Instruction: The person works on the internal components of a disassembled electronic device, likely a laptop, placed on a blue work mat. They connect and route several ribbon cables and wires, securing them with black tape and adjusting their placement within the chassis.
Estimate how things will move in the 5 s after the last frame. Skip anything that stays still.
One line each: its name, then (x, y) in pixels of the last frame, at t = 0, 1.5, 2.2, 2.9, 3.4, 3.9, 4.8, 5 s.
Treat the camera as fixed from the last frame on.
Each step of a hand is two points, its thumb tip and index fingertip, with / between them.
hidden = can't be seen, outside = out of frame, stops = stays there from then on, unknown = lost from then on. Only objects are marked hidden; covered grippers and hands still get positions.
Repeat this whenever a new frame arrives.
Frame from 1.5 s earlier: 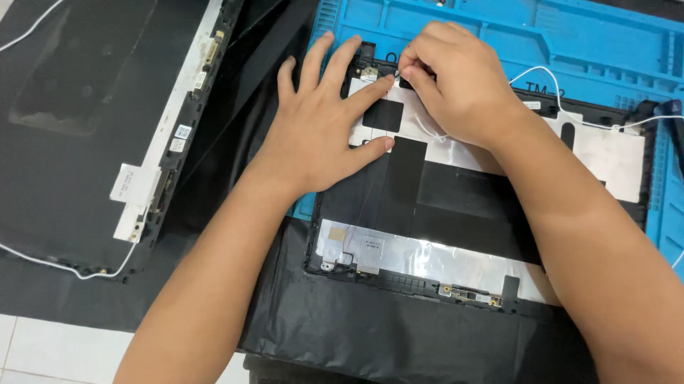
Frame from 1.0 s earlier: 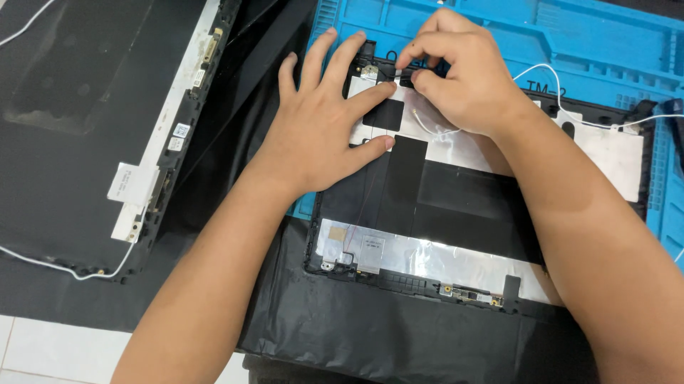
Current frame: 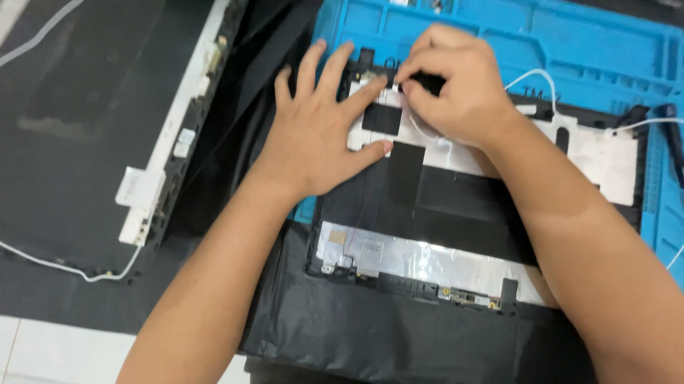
thin black antenna wire: (398, 80) (425, 88) (422, 82) (427, 82) (423, 83) (421, 94) stops
left hand: (387, 148)/(379, 79) (388, 149)/(388, 84) (385, 150)/(390, 92) (401, 179)/(403, 122) (397, 160)/(403, 81) (403, 160)/(409, 90) (412, 146)/(408, 88) (412, 147)/(407, 91)
right hand: (410, 84)/(407, 81) (437, 97)/(428, 86) (439, 85)/(428, 78) (433, 87)/(432, 79) (436, 90)/(427, 84) (437, 93)/(429, 90) (438, 96)/(425, 92) (442, 96)/(425, 95)

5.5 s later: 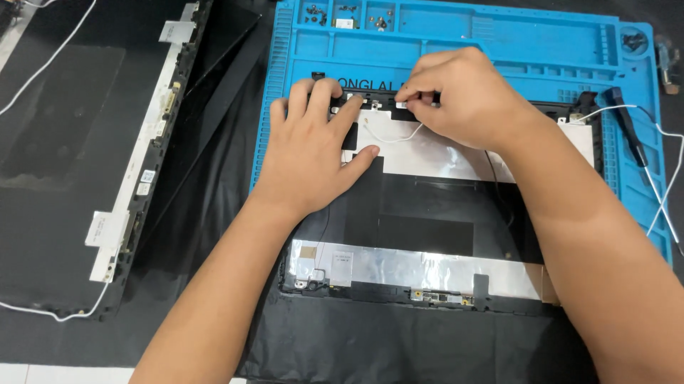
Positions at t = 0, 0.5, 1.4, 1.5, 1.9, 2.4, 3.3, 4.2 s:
thin black antenna wire: (400, 100) (399, 95) (421, 92) (420, 92) (377, 106) (453, 99) (447, 103) (395, 90)
left hand: (374, 150)/(356, 103) (374, 150)/(356, 100) (369, 146)/(355, 104) (369, 147)/(356, 108) (368, 147)/(355, 107) (367, 149)/(359, 108) (371, 150)/(361, 107) (339, 132)/(327, 97)
right hand: (413, 104)/(400, 100) (413, 95)/(406, 98) (437, 91)/(425, 87) (436, 93)/(425, 91) (393, 115)/(381, 108) (465, 51)/(454, 38) (453, 116)/(448, 101) (412, 84)/(397, 81)

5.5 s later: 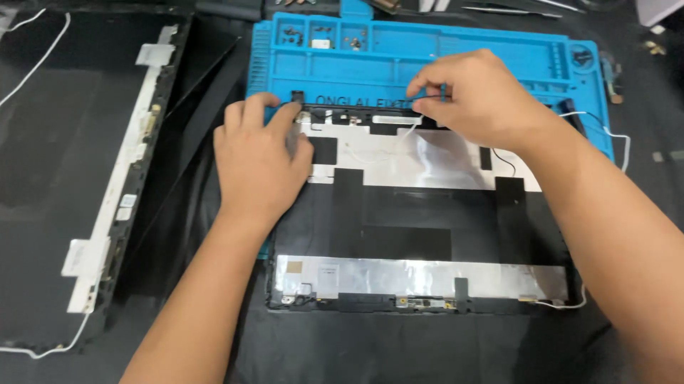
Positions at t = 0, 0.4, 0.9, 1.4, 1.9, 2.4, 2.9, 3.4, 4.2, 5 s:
thin black antenna wire: (413, 103) (438, 107) (339, 112) (329, 99) (309, 95) (315, 98) (309, 108) (302, 107) (300, 93) (302, 92)
right hand: (418, 107)/(413, 95) (444, 113)/(440, 107) (343, 124)/(346, 113) (334, 94)/(343, 91) (314, 97)/(322, 96) (328, 102)/(326, 96) (325, 107)/(322, 108) (328, 120)/(325, 113) (314, 91)/(313, 89) (317, 93)/(316, 92)

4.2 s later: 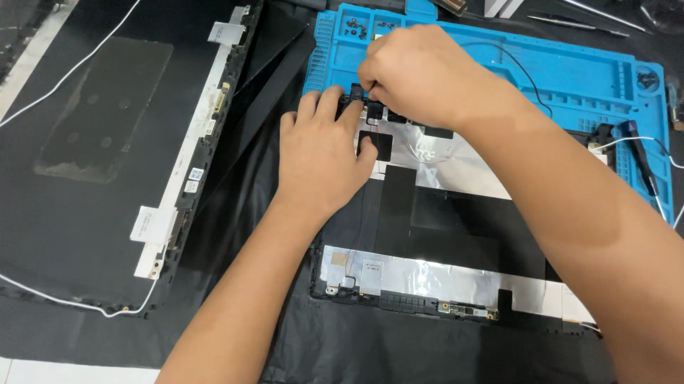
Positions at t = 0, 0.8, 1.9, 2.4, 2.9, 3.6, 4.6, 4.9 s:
thin black antenna wire: (367, 90) (371, 89) (414, 47) (453, 52) (436, 71) stops
right hand: (379, 90)/(377, 87) (381, 92)/(379, 91) (434, 41)/(437, 35) (543, 17)/(556, 22) outside/(640, 16) (565, 31)/(577, 5) (519, 235)/(513, 206) (677, 244)/outside

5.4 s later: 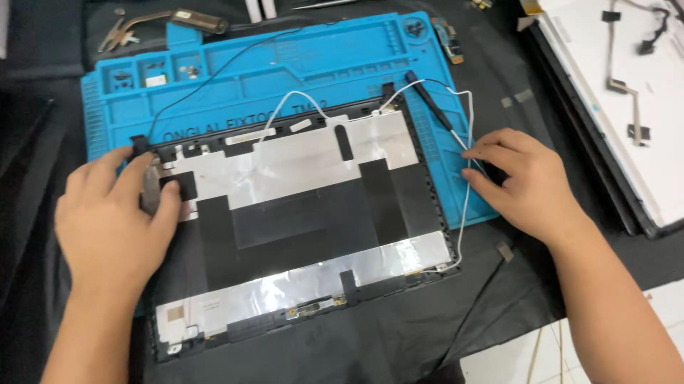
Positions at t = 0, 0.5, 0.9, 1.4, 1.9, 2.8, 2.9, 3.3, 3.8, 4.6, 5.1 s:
white antenna wire: (438, 82) (447, 83) (448, 74) (442, 83) (453, 97) (462, 102) (465, 103) (470, 106) (473, 110) (475, 113) (486, 110)
left hand: (170, 187)/(147, 166) (222, 200)/(212, 173) (338, 276)/(341, 226) (436, 331)/(434, 265) (434, 323)/(435, 268) (435, 322)/(445, 268) (434, 322)/(445, 265) (441, 326)/(444, 267) (439, 330)/(445, 269) (450, 335)/(443, 267) (452, 333)/(447, 265)
right hand: (468, 174)/(469, 156) (468, 268)/(460, 245) (465, 260)/(464, 254) (470, 268)/(458, 261) (468, 272)/(464, 264) (481, 262)/(461, 261) (481, 261)/(461, 261) (471, 256)/(467, 251) (476, 268)/(472, 263) (473, 268)/(477, 262) (472, 260)/(469, 251)

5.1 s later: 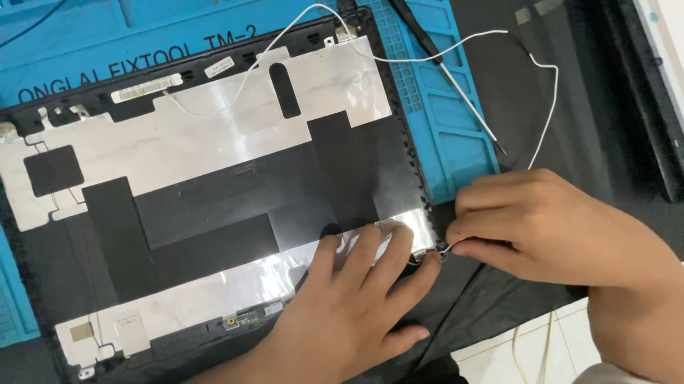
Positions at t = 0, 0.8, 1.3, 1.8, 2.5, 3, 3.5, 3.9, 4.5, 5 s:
white antenna wire: (516, 38) (520, 45) (518, 47) (517, 47) (535, 57) (537, 59) (548, 47) (546, 41) (502, 26) (505, 33)
left hand: (424, 337)/(428, 259) (424, 335)/(429, 258) (422, 335)/(429, 257) (421, 337)/(429, 257) (424, 335)/(427, 242) stops
right hand: (461, 251)/(458, 239) (453, 237)/(457, 225) (449, 239)/(445, 229) (447, 229)/(446, 219) (446, 225)/(447, 209) (444, 221)/(450, 210) (465, 226)/(440, 207) (465, 225)/(441, 205) (436, 218)/(430, 213) (436, 208)/(433, 198)

